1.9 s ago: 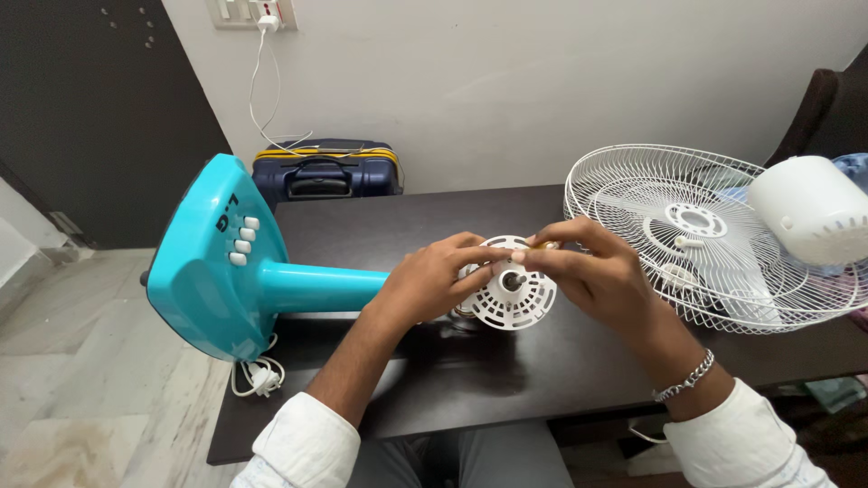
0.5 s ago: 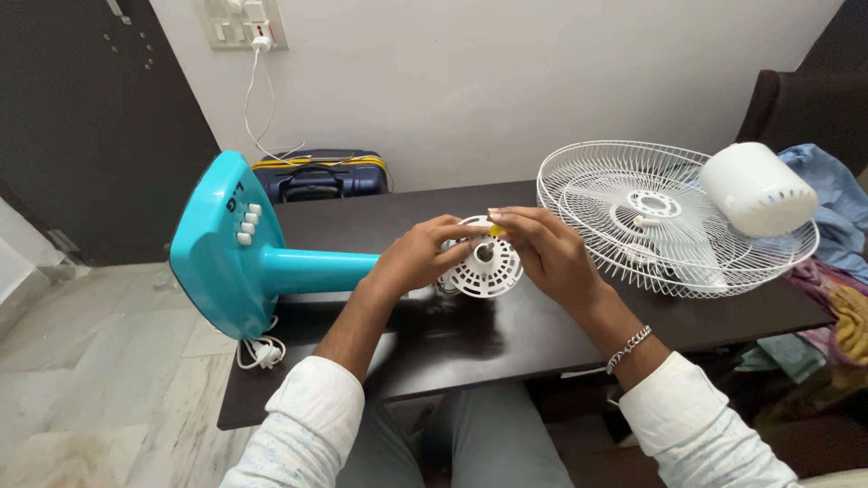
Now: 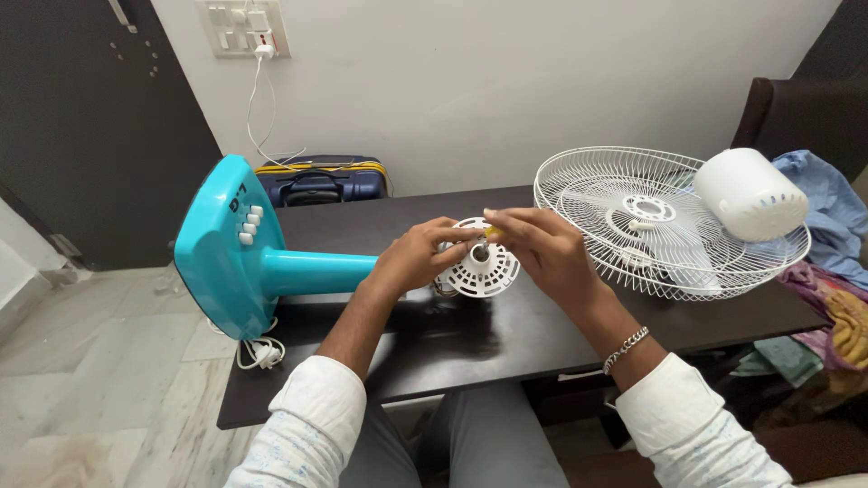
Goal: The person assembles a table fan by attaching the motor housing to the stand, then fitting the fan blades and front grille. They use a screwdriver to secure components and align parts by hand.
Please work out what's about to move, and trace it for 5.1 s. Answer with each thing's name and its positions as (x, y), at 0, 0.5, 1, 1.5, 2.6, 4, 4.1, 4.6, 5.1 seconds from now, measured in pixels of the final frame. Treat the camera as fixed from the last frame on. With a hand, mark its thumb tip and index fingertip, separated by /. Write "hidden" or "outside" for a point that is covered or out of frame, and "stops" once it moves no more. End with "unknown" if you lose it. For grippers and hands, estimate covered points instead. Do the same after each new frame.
yellow-handled screwdriver: (491, 233) (491, 231) (489, 235) (505, 243) (500, 250) (497, 267) (489, 280) (502, 256) (540, 263)
left hand: (468, 250)/(481, 233) (466, 250)/(481, 235) (468, 251)/(482, 235) (472, 257)/(491, 236) (459, 307)/(475, 217) (455, 300)/(472, 212) stops
right hand: (494, 241)/(488, 212) (491, 238)/(486, 212) (500, 240)/(489, 222) (522, 247)/(510, 228) (496, 261)/(503, 242) (496, 273)/(486, 251) (485, 282)/(479, 267) (495, 258)/(500, 240) (538, 268)/(558, 253)

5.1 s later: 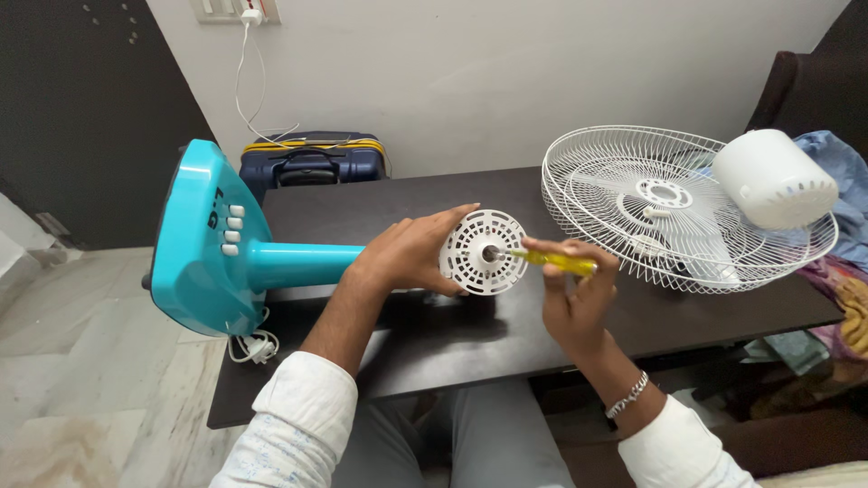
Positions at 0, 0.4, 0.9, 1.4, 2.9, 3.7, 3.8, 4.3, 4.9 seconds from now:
yellow-handled screwdriver: (547, 258) (546, 293) (530, 296) (525, 293) (494, 272) (495, 280) (496, 277) (496, 274) (488, 281)
right hand: (544, 263)/(566, 247) (545, 300)/(568, 285) (522, 301)/(532, 283) (516, 298)/(527, 281) (496, 281)/(488, 252) (491, 294)/(490, 271) (510, 286)/(497, 269) (503, 284)/(494, 272) (484, 301)/(486, 291)

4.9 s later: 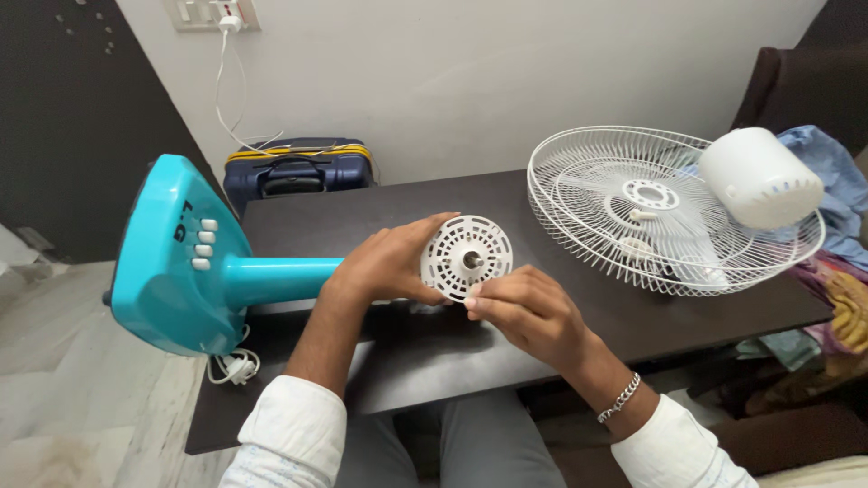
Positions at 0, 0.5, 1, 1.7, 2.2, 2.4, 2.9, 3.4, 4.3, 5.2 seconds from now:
yellow-handled screwdriver: (473, 294) (477, 287) (480, 287) (478, 290) (477, 295) (477, 293) (484, 288) (483, 282) (486, 282) (476, 243)
right hand: (470, 314)/(472, 305) (476, 310)/(476, 299) (470, 314)/(477, 294) (471, 312)/(473, 298) (465, 329)/(469, 318) (473, 317)/(472, 305) (476, 303)/(481, 288) (482, 295)/(483, 279) (480, 294)/(488, 273) (482, 248)/(476, 212)

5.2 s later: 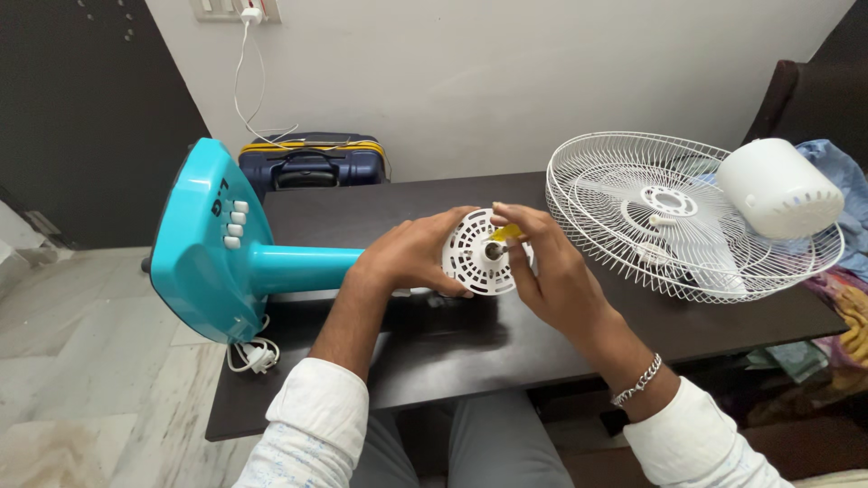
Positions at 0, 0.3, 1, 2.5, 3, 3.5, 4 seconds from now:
yellow-handled screwdriver: (503, 235) (501, 235) (496, 236) hidden hidden (472, 244) (475, 251)
right hand: (508, 241)/(505, 204) (491, 248)/(503, 201) (480, 253)/(496, 214) (472, 278)/(454, 262) (463, 268)/(453, 253) (475, 261)/(469, 237) (474, 260)/(466, 240)

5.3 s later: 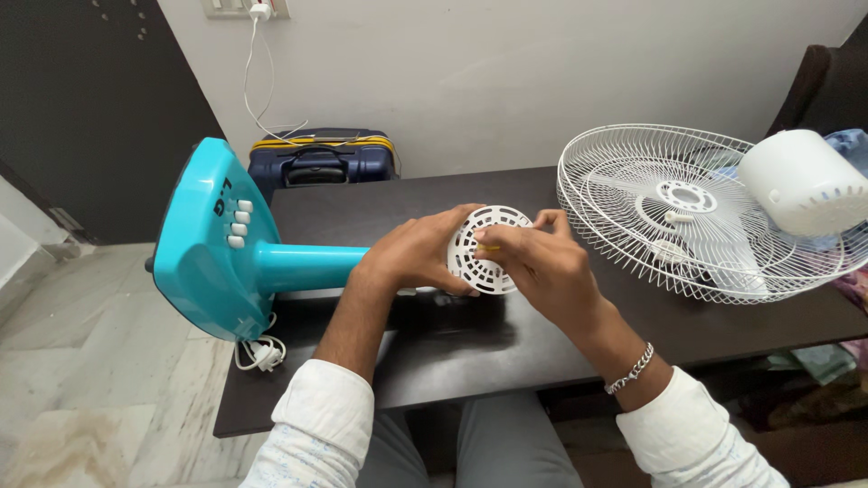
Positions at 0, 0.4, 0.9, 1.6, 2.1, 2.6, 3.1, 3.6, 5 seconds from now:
teal table fan stand with motor: (313, 267) (314, 268) (313, 268) (313, 267) (313, 264) (310, 261) (316, 259) (323, 253) (324, 233)
yellow-handled screwdriver: (487, 248) (479, 242) (498, 237) (526, 229) (592, 261) (576, 308) (530, 217) (544, 219) (547, 230)
left hand: (467, 295)/(483, 211) (470, 295)/(486, 214) (469, 295)/(485, 211) (466, 298)/(486, 211) (469, 293)/(483, 203) (463, 281)/(458, 190) (404, 293)/(387, 228) (383, 290)/(385, 247) (382, 243)/(387, 223)
right hand: (484, 259)/(487, 246) (475, 254)/(471, 229) (476, 262)/(471, 250) (517, 234)/(537, 206) (620, 227)/(598, 229) (582, 263)/(573, 280) (499, 275)/(524, 207) (500, 256)/(523, 212) (500, 268)/(532, 223)

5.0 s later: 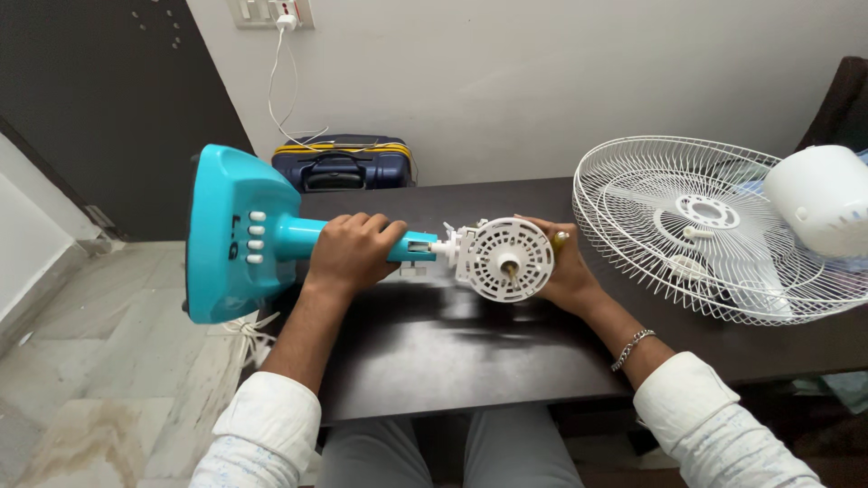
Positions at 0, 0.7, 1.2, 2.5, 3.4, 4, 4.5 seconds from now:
teal table fan stand with motor: (334, 240) (355, 209) (451, 202) (506, 233) (477, 245) (470, 253) (468, 247)
yellow-handled screwdriver: (559, 243) (558, 248) (532, 277) (534, 254) (495, 277) (553, 289) (565, 307)
left hand: (390, 251)/(395, 231) (407, 227)/(419, 213) (457, 219)/(479, 212) (471, 291)/(467, 250) (330, 317)/(362, 270) (295, 292)/(292, 235) (320, 277)/(305, 256)
right hand: (510, 281)/(543, 235) (593, 243)/(548, 234) (573, 279)/(514, 264) (516, 252)/(521, 243) (467, 280)/(476, 240) (547, 298)/(538, 280) (563, 321)/(565, 291)

